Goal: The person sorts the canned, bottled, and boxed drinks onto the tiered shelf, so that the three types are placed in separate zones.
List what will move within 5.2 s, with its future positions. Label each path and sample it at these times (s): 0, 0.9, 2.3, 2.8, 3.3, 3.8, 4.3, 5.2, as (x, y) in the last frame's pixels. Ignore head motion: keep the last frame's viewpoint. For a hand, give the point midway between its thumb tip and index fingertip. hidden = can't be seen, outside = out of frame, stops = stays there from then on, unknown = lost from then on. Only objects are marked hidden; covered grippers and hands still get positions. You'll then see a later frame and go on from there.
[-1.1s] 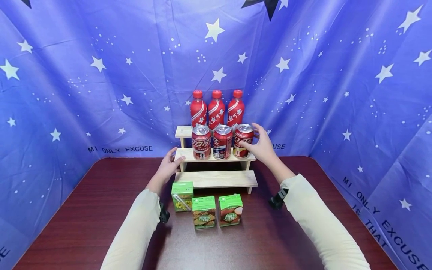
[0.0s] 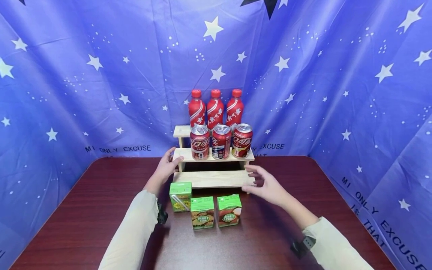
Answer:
green juice box with red fruit picture: (229, 210) (229, 211) (229, 188) (222, 177) (215, 172) (208, 171) (204, 168) (203, 168)
right hand: (247, 178) (236, 205) (238, 181) (231, 170) (224, 165) (216, 163) (212, 159) (215, 164)

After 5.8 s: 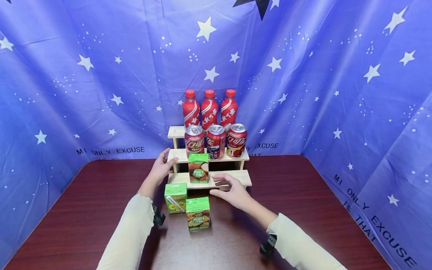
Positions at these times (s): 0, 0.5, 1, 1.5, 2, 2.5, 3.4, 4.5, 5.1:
green juice box with orange-brown picture: (198, 214) (198, 214) (198, 214) (200, 213) (208, 206) (216, 201) (232, 184) (229, 172) (224, 169)
right hand: (214, 185) (210, 203) (206, 209) (208, 208) (217, 201) (226, 195) (241, 179) (238, 166) (233, 162)

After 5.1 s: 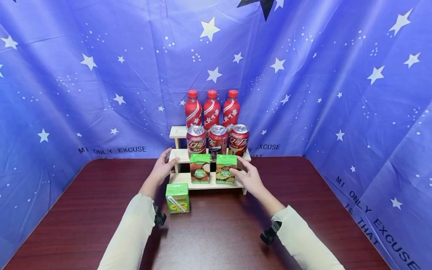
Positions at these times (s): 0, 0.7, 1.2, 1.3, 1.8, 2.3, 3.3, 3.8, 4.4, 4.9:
right hand: (235, 163) (233, 162) (232, 161) (232, 161) (234, 168) (228, 178) (188, 192) (186, 192) (185, 193) (190, 194)

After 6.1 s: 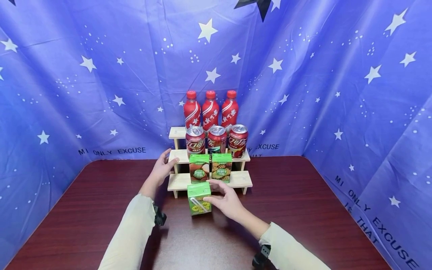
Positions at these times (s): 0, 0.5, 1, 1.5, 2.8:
green and yellow drink box with straw: (200, 199) (214, 194) (229, 189) (242, 183) (243, 168)
right hand: (207, 191) (222, 187) (238, 182) (253, 175) (253, 160)

